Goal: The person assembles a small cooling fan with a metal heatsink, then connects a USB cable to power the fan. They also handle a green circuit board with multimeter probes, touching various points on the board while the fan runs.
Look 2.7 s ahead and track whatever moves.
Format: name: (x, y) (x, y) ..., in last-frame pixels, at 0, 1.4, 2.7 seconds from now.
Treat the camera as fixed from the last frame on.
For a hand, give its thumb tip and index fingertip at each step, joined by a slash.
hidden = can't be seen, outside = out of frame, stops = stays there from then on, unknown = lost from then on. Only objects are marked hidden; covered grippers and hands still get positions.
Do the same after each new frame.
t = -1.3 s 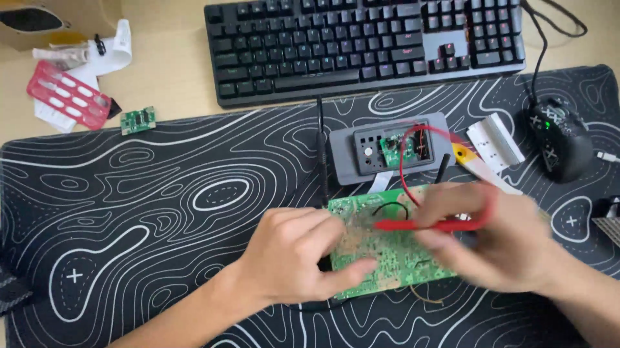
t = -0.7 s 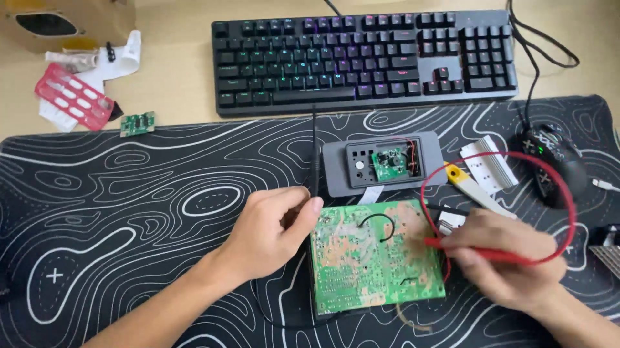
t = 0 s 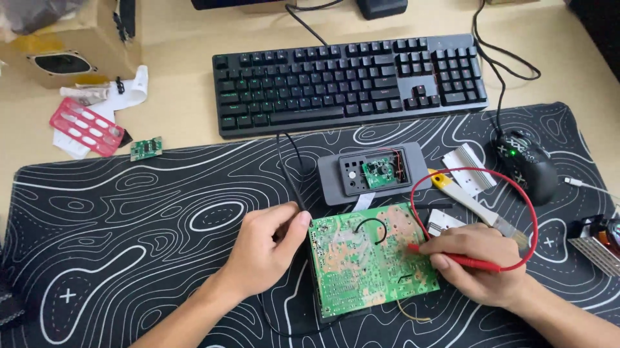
black multimeter probe: (294, 190) (313, 190) (313, 190)
left hand: (306, 215)/(287, 243) (316, 224)/(301, 243) (316, 223)/(297, 245)
right hand: (433, 257)/(423, 250) (419, 266)/(409, 250) (417, 275)/(406, 252)

